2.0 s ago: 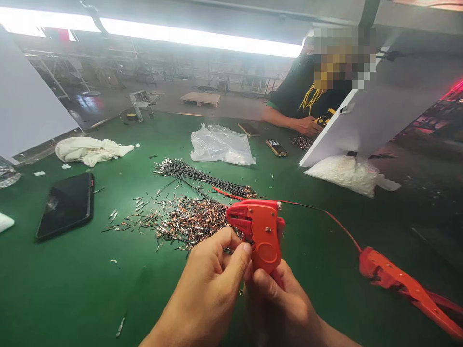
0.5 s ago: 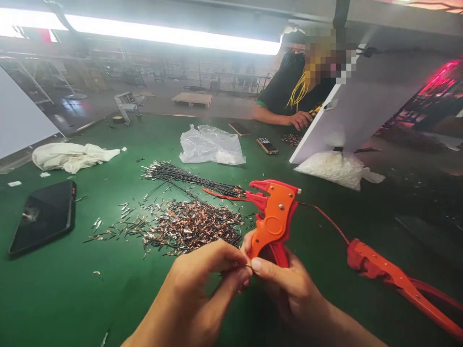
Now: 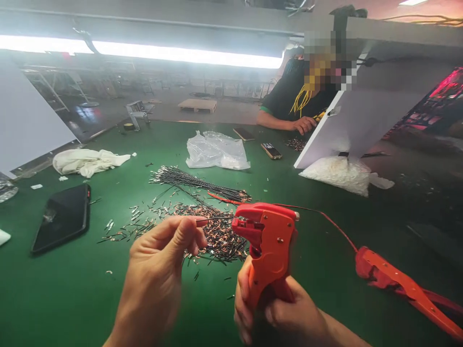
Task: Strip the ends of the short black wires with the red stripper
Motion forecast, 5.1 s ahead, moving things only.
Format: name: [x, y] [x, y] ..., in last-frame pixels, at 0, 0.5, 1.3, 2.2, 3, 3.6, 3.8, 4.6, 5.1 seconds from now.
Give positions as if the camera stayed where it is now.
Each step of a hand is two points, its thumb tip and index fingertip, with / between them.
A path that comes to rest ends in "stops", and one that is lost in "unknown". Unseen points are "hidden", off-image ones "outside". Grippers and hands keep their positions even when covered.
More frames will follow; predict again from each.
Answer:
red and orange wire stripper: [271, 255] [264, 264] [261, 265] [257, 266] [279, 227] [284, 225] [277, 228] [254, 240] [268, 226]
short black wire: [216, 221] [215, 232] [214, 238] [210, 235] [234, 255] [257, 269] [255, 273] [248, 262] [245, 256]
left hand: [202, 217]/[203, 222] [209, 220]/[207, 246] [208, 228]/[199, 267] [204, 224]/[194, 258] [232, 242]/[217, 272] [246, 267]/[253, 271] [245, 275]/[246, 299] [234, 295]/[240, 316] [231, 263]/[242, 267]
right hand: [261, 318]/[246, 298] [247, 313]/[245, 311] [252, 321]/[247, 326] [254, 328]/[238, 325] [256, 260]/[251, 249] [260, 259]/[260, 255] [257, 263]/[257, 260] [260, 261]/[259, 256] [254, 247]/[252, 245]

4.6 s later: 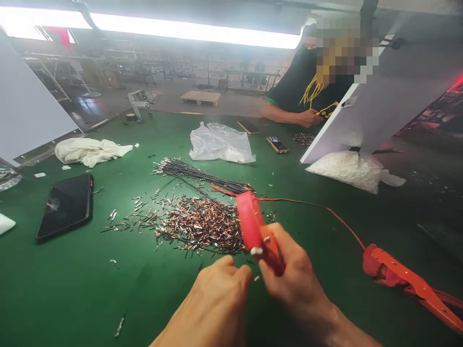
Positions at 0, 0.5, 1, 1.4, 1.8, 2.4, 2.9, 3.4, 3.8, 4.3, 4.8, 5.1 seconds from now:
red and orange wire stripper: [259, 234] [274, 220] [289, 217] [294, 219] [279, 248] [275, 234] [287, 220] [289, 228] [285, 238] [272, 247] [264, 248] [263, 250]
short black wire: [254, 257] [250, 250] [254, 257] [225, 227] [225, 223] [242, 244] [278, 293] [284, 315] [246, 240] [246, 243] stops
left hand: [239, 289]/[245, 310] [236, 257]/[246, 261] [240, 257]/[249, 266] [215, 232]/[218, 232] [208, 227]/[215, 229] [224, 248]/[229, 259] [262, 286]/[267, 300] [270, 300]/[265, 313] [240, 240]/[241, 267] [248, 244]/[248, 268] [254, 249]/[247, 273] [252, 248]/[248, 270]
right hand: [265, 255]/[264, 251] [259, 241]/[257, 239] [262, 244]/[263, 245] [285, 277]/[270, 259] [279, 318]/[260, 294] [277, 296]/[256, 280] [274, 274]/[258, 237] [285, 295]/[256, 245] [270, 293]/[254, 265] [255, 292]/[246, 279] [245, 277]/[248, 297] [245, 273]/[244, 300]

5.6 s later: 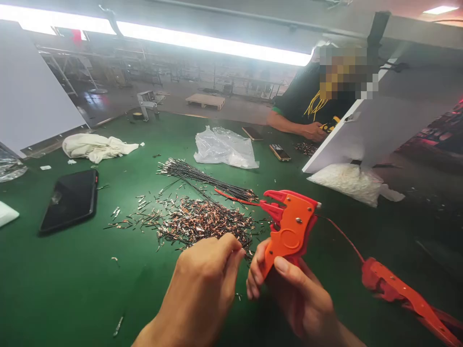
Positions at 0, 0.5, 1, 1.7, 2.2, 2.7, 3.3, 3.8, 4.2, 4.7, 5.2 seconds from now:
red and orange wire stripper: [291, 235] [303, 231] [311, 233] [305, 230] [300, 227] [307, 224] [299, 234] [301, 226] [298, 227] [304, 239] [294, 244]
short black wire: hidden hidden hidden [251, 223] [261, 231] [271, 247] [279, 243] [303, 309] [289, 281] [267, 233] [281, 241]
left hand: [235, 251]/[238, 267] [219, 240]/[230, 242] [239, 231]/[233, 238] [249, 221]/[250, 222] [266, 235]/[257, 237] [273, 244]/[266, 251] [263, 247]/[285, 257] [308, 308]/[300, 307] [291, 277]/[286, 281] [253, 232]/[263, 236] [260, 238]/[276, 246]
right hand: [278, 258]/[263, 264] [284, 249]/[272, 247] [289, 247]/[278, 244] [285, 245]/[274, 244] [277, 249]/[270, 239] [275, 249]/[276, 242] [300, 303]/[280, 277] [292, 278]/[272, 239] [290, 282]/[266, 238] [288, 288]/[270, 265] [275, 290]/[260, 259]

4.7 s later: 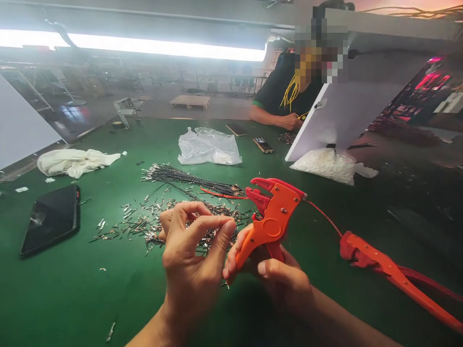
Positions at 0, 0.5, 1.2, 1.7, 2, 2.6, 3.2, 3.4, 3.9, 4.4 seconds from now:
red and orange wire stripper: [273, 224] [267, 229] [259, 227] [259, 232] [259, 229] [277, 216] [288, 208] [296, 200] [294, 205] [284, 208]
short black wire: [238, 223] [249, 229] [244, 229] [222, 212] [239, 227] [260, 259] [255, 246] hidden hidden hidden
left hand: [226, 224]/[233, 226] [232, 228]/[244, 233] [233, 235]/[244, 242] [216, 214]/[219, 223] [230, 227]/[236, 237] [256, 257]/[261, 267] [249, 242]/[247, 250] [218, 217]/[221, 224] [213, 235]/[220, 230] [209, 232]/[215, 241]
right hand: [260, 270]/[243, 252] [251, 273]/[237, 248] [247, 248]/[244, 280] [249, 260]/[234, 264] [247, 264]/[235, 267] [257, 258]/[243, 230] [271, 256]/[256, 218] [279, 237]/[266, 213] [274, 237]/[267, 216] [266, 238]/[259, 217]

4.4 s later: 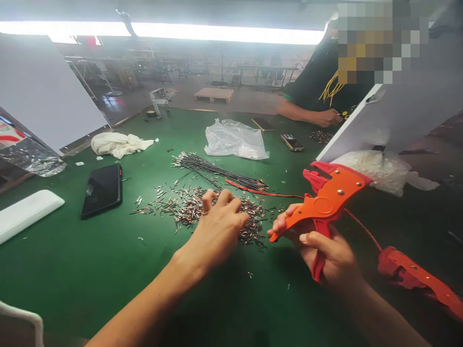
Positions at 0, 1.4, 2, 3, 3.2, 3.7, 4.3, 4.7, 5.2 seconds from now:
red and orange wire stripper: [324, 206] [294, 227] [293, 227] [280, 226] [282, 226] [287, 217] [306, 203] [302, 207] [312, 204]
black wire with metal terminal: hidden [253, 196] [252, 196] [242, 198] [242, 200] [240, 201] hidden hidden hidden
left hand: [235, 220]/[240, 230] [234, 196]/[246, 198] [229, 192]/[243, 202] [233, 199]/[238, 203] [233, 199]/[235, 207] [233, 199]/[235, 205] [238, 212]/[242, 221] [243, 221]/[245, 233] [253, 228]/[258, 237]
right hand: [299, 235]/[292, 213] [298, 272]/[275, 253] [295, 255]/[278, 258] [280, 239]/[275, 262] [280, 241]/[274, 265] [284, 228]/[278, 252] [286, 223]/[283, 218] [279, 230]/[281, 227] [285, 225]/[287, 225]

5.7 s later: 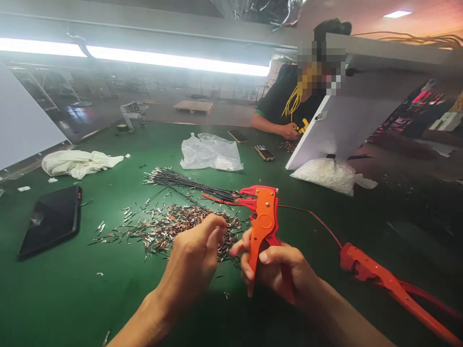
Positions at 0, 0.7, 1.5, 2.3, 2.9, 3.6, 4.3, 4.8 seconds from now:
red and orange wire stripper: [265, 222] [268, 224] [260, 225] [250, 233] [250, 235] [248, 238] [240, 242] [247, 227]
black wire with metal terminal: [228, 227] [245, 281] [150, 286] [158, 272] [155, 272] [158, 271] [163, 268] [157, 282]
left hand: [219, 229]/[226, 233] [227, 261]/[236, 253] [213, 224]/[219, 226] [225, 239]/[232, 246] [224, 235]/[231, 245] [227, 237]/[234, 242] [231, 238]/[232, 235] [224, 237]/[228, 240]
right hand: [261, 256]/[246, 245] [262, 276]/[243, 241] [269, 277]/[239, 247] [249, 265]/[234, 266] [249, 273]/[233, 268] [241, 271]/[234, 273] [239, 263]/[246, 269] [246, 250]/[244, 266]

